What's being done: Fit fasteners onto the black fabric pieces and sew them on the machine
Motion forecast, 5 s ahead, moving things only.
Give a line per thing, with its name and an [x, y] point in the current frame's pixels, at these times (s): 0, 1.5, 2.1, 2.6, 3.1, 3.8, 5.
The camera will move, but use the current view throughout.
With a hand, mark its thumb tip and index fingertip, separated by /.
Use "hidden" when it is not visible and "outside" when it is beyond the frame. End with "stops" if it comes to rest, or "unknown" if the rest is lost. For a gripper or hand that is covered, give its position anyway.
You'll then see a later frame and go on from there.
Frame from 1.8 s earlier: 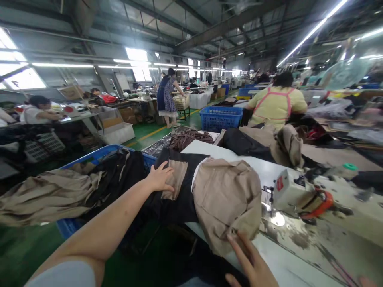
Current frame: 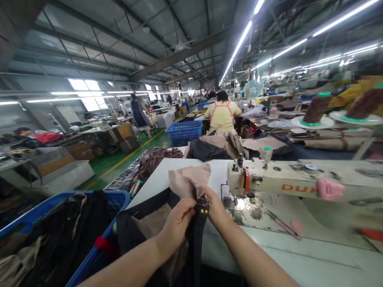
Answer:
black fabric bag with beige lining: [171, 219] [175, 224] [175, 219] [173, 219] [169, 215] [168, 216] [180, 218]
pink-handled thread snips: [284, 225] [284, 225] [284, 225] [284, 225] [276, 220] [247, 232] [209, 213]
left hand: [196, 207]/[200, 212] [194, 216]/[197, 221] [202, 211]/[204, 202] [192, 205]/[199, 204] [186, 199]/[190, 201] [184, 199]/[187, 207] [179, 204]/[187, 210]
right hand: [200, 191]/[195, 188] [201, 201]/[205, 210] [198, 200]/[205, 211] [203, 233]/[196, 228] [269, 228]/[270, 220] [254, 233]/[247, 226] [205, 215]/[211, 225]

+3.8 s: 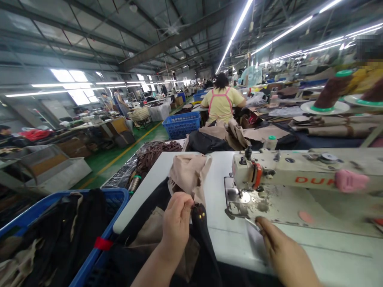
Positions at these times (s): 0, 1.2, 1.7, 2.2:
black fabric bag with beige lining: [171, 215] [184, 217] stops
pink-handled thread snips: [256, 227] [217, 212] [285, 232] [296, 229]
right hand: [264, 228]/[255, 221] [212, 214]/[219, 224] [280, 229]/[279, 227] [254, 227]/[247, 219]

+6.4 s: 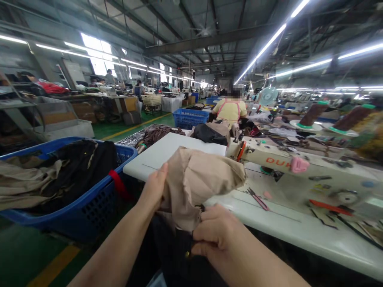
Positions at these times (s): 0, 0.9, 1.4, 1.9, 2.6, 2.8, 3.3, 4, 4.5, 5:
black fabric bag with beige lining: [189, 203] [186, 192] [180, 184] [182, 181] [188, 172] [188, 172] [188, 175] stops
left hand: [168, 162]/[172, 172] [195, 166]/[196, 166] [198, 184]/[204, 184] [198, 187]/[200, 185] [205, 182]/[214, 182] [205, 182]/[213, 183] [205, 186]/[206, 187] [206, 187]/[207, 187] [205, 188]/[208, 187] [205, 190]/[211, 190]
right hand: [191, 245]/[204, 258] [213, 186]/[217, 196] [213, 187]/[216, 197] [211, 188]/[210, 195] [216, 180]/[214, 185] [216, 181]/[215, 185] [214, 186]/[212, 185] [214, 187]/[216, 183] [266, 190]/[266, 192] [265, 189]/[268, 192]

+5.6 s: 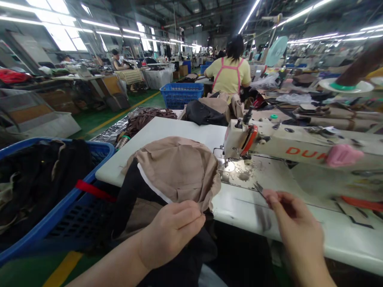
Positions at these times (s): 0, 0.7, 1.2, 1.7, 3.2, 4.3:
round pink tailor's chalk: [266, 201] [219, 225] [215, 221] hidden hidden [230, 228]
left hand: [201, 224]/[208, 224] [203, 224]/[207, 225] [204, 225]/[207, 226] [200, 223]/[208, 222] [194, 214]/[198, 214] [196, 205]/[200, 205]

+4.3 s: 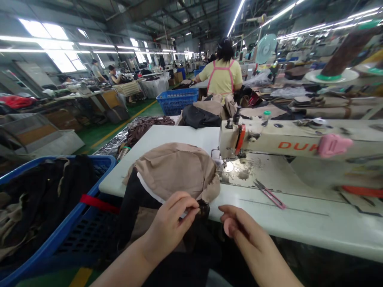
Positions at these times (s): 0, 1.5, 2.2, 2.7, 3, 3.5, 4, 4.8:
black fabric bag with beige lining: [169, 201] [170, 200] [170, 203] [170, 205] [170, 204] [169, 205] [170, 205] [167, 216]
round pink tailor's chalk: [229, 228] hidden [284, 191] stops
left hand: [194, 207]/[198, 208] [195, 205]/[203, 206] [199, 207]/[206, 211] [200, 205]/[210, 204] [202, 205]/[209, 206] [199, 203]/[198, 210] [197, 198]/[200, 210] [189, 200]/[192, 204]
right hand: [230, 220]/[221, 211] [270, 191]/[265, 187] [218, 210]/[205, 210] [220, 212]/[207, 211] [218, 216]/[207, 208] [214, 216]/[212, 210] [208, 209]/[204, 202] [198, 204]/[199, 211]

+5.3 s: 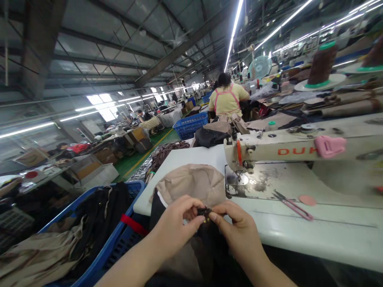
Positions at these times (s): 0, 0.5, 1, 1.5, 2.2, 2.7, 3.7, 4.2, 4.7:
left hand: [201, 217]/[205, 211] [201, 215]/[206, 211] [200, 214]/[207, 211] [202, 215]/[204, 209] [201, 211]/[207, 210] [200, 213]/[204, 208] [195, 215]/[201, 206] [205, 216]/[216, 217] [215, 220]/[218, 216]
right hand: [211, 211]/[211, 218] [212, 210]/[212, 215] [211, 211]/[210, 213] [209, 210]/[212, 215] [209, 212]/[212, 215] [209, 211]/[214, 218] [214, 210]/[218, 215] [216, 222]/[220, 227] [222, 224]/[223, 227]

